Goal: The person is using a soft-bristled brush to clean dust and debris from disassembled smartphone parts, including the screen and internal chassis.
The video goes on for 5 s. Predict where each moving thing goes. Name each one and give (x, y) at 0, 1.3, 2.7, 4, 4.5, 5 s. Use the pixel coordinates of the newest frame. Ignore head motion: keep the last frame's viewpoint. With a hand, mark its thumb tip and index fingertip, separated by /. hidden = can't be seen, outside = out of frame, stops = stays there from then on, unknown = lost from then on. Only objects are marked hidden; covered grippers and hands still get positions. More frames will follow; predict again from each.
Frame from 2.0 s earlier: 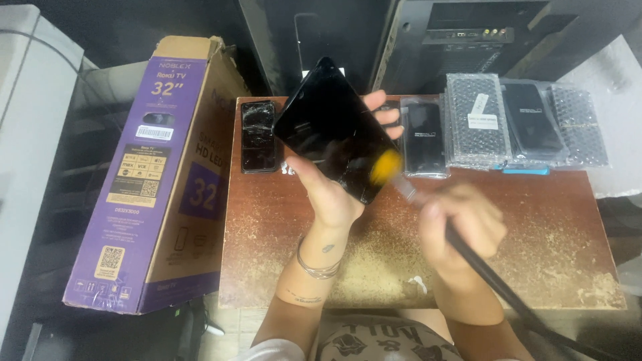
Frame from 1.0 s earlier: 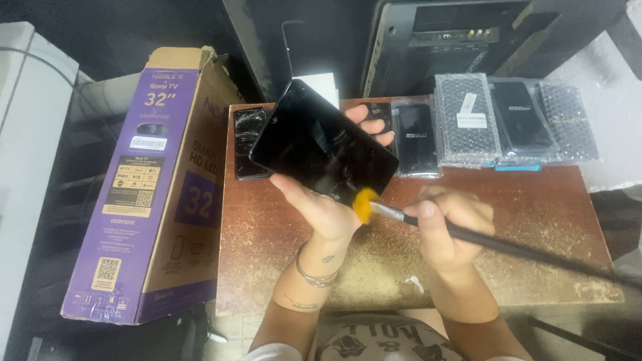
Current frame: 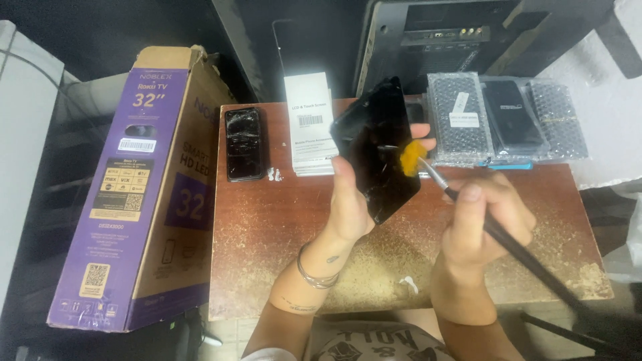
long black brush with yellow bristles: (502, 238) (515, 246) (532, 248) (548, 268) (546, 266) (560, 251)
cracked black phone screen panel: (376, 148) (414, 183) (400, 182) (446, 154) stops
left hand: (338, 162)/(417, 129) (390, 163)/(432, 195) (384, 151)/(434, 174) (420, 192)/(457, 170) (414, 197)/(454, 150) (412, 197)/(447, 141)
right hand: (468, 190)/(448, 194) (472, 202)/(456, 196) (496, 192)/(478, 193) (514, 209)/(488, 199) (506, 212)/(479, 203) (513, 196)/(494, 195)

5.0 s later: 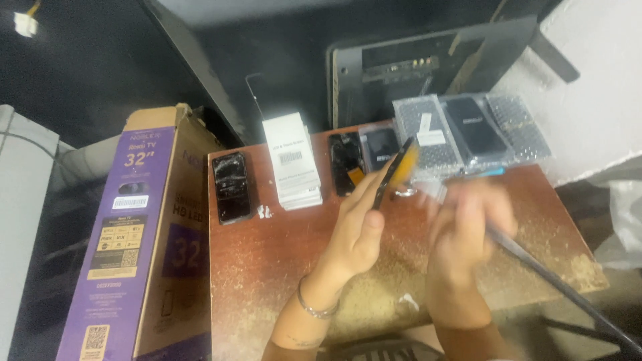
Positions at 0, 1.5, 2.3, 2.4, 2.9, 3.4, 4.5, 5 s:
long black brush with yellow bristles: (512, 248) (476, 277) (466, 279) (473, 276) (472, 272) (434, 281) (428, 292) (443, 262)
cracked black phone screen panel: (392, 174) (376, 197) (379, 200) (375, 201) (374, 202) (330, 179) (279, 183) (331, 180)
left hand: (371, 217)/(397, 163) (342, 199)/(405, 188) (350, 190)/(405, 200) (344, 187)/(403, 193) (342, 177)/(404, 190) (286, 195)/(361, 160) (232, 197)/(295, 151) (286, 191)/(361, 158)
right hand: (464, 204)/(449, 205) (417, 239)/(403, 237) (424, 230)/(402, 220) (427, 229)/(410, 225) (432, 220)/(415, 212) (383, 240)/(365, 232) (373, 238)/(361, 248) (405, 216)/(393, 211)

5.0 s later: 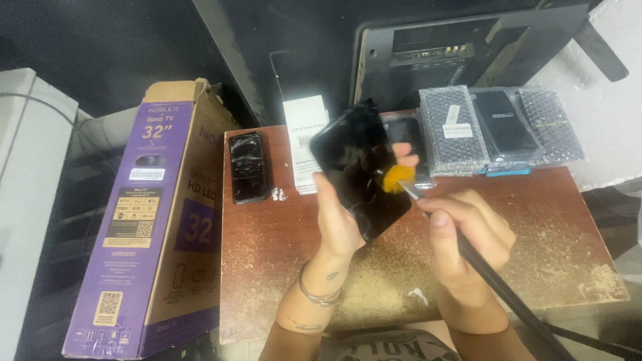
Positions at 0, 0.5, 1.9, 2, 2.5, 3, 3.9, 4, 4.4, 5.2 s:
long black brush with yellow bristles: (478, 264) (535, 256) (468, 214) (486, 204) (467, 192) (482, 180) (338, 260) (342, 266) (461, 235) (450, 224)
cracked black phone screen panel: (361, 168) (416, 193) (330, 162) (326, 163) (314, 168) (322, 156) (269, 201) (262, 200) (242, 153) (249, 166)
left hand: (314, 177)/(395, 147) (390, 187)/(440, 196) (277, 148)/(310, 123) (272, 150)/(310, 123) (237, 147)/(269, 115) (249, 128)/(285, 111) (287, 174)/(221, 158) (283, 175)/(216, 155) (261, 150)/(209, 126) (264, 156)/(217, 144)
right hand: (440, 212)/(425, 206) (506, 205)/(486, 191) (393, 221)/(384, 223) (387, 220)/(379, 223) (379, 213)/(372, 214) (381, 195)/(376, 194) (316, 243)/(318, 240) (314, 248)/(317, 243) (391, 211)/(388, 207) (391, 204)/(388, 202)

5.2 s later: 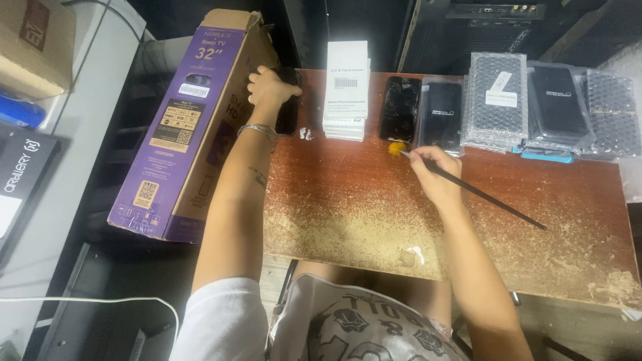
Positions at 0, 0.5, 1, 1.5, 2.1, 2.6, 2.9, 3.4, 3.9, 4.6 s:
long black brush with yellow bristles: (466, 186) (462, 184) (461, 184) (461, 184) (492, 196) (486, 183) (487, 186) (496, 192) (502, 189) (439, 175)
phone screen with silver chassis: (400, 108) (400, 108) (400, 108) (400, 108) (400, 108) (406, 104) (405, 105) (437, 89) (360, 64) (306, 82)
left hand: (302, 92)/(261, 72) (306, 94)/(264, 67) (302, 94)/(275, 70) (299, 96)/(268, 69) (341, 97)/(331, 71) (416, 112)/(392, 93) (428, 121)/(399, 87) (438, 86)/(431, 58) (326, 39)/(373, 24) (272, 101)/(294, 42)
right hand: (412, 156)/(410, 154) (408, 156)/(410, 156) (407, 156)/(410, 156) (407, 156)/(410, 156) (447, 146)/(443, 146) (453, 145)/(449, 145) (454, 143)/(451, 146) (462, 142)/(473, 143) (462, 147)/(457, 154) (402, 131)/(401, 137)

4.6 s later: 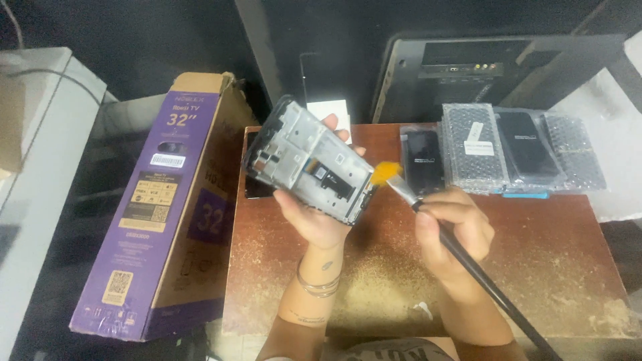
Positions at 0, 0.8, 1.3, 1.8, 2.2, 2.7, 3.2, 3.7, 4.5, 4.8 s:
long black brush with yellow bristles: (466, 263) (485, 273) (487, 274) (482, 292) (472, 275) (441, 291) (481, 265) (490, 262) (515, 269) (526, 272)
phone screen with silver chassis: (311, 162) (316, 165) (372, 187) (379, 188) (323, 153) (334, 154) (364, 161) (413, 170) (425, 181) (433, 178)
left hand: (281, 190)/(300, 127) (285, 197)/(323, 126) (346, 244)/(369, 164) (364, 239)/(379, 171) (282, 167)/(328, 114) (292, 143)/(326, 110) (325, 179)/(385, 130) (395, 177)/(424, 144) (388, 198)/(446, 158) (396, 190)/(456, 158)
right hand: (420, 215)/(418, 220) (430, 230)/(432, 234) (440, 234)/(439, 241) (419, 242)/(425, 249) (428, 238)/(430, 241) (401, 249)/(408, 246) (444, 232)/(451, 226) (449, 222)/(457, 212) (488, 236)/(479, 226) (476, 242)/(466, 233)

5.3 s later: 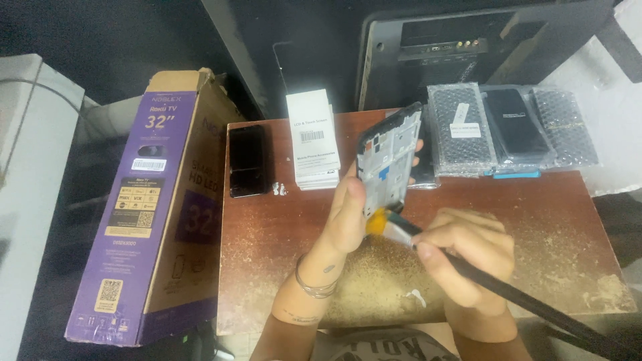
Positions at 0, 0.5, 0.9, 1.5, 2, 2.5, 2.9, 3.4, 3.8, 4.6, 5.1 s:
long black brush with yellow bristles: (487, 281) (483, 264) (473, 263) (467, 260) (482, 264) (535, 249) (543, 259) (518, 261) (524, 260) (539, 254) (529, 259)
phone screen with silver chassis: (388, 167) (377, 169) (341, 164) (368, 161) (392, 170) (426, 176) (422, 179) (415, 174) (423, 172) (417, 174) (415, 174)
left hand: (353, 182)/(403, 137) (344, 197)/(397, 140) (305, 199)/(349, 128) (328, 156)/(384, 126) (408, 184)/(413, 140) (407, 184)/(429, 158) (406, 187)/(431, 158) (407, 205)/(418, 185) (404, 205)/(432, 175) (395, 198)/(421, 151) (394, 198)/(418, 153)
right hand: (419, 245)/(417, 249) (437, 234)/(431, 221) (432, 229)/(428, 229) (426, 225)/(422, 229) (445, 222)/(442, 217) (522, 213)/(503, 213) (529, 216)/(507, 218) (489, 227)/(487, 213) (485, 225)/(483, 213) (498, 204)/(498, 203) (507, 227)/(494, 222)

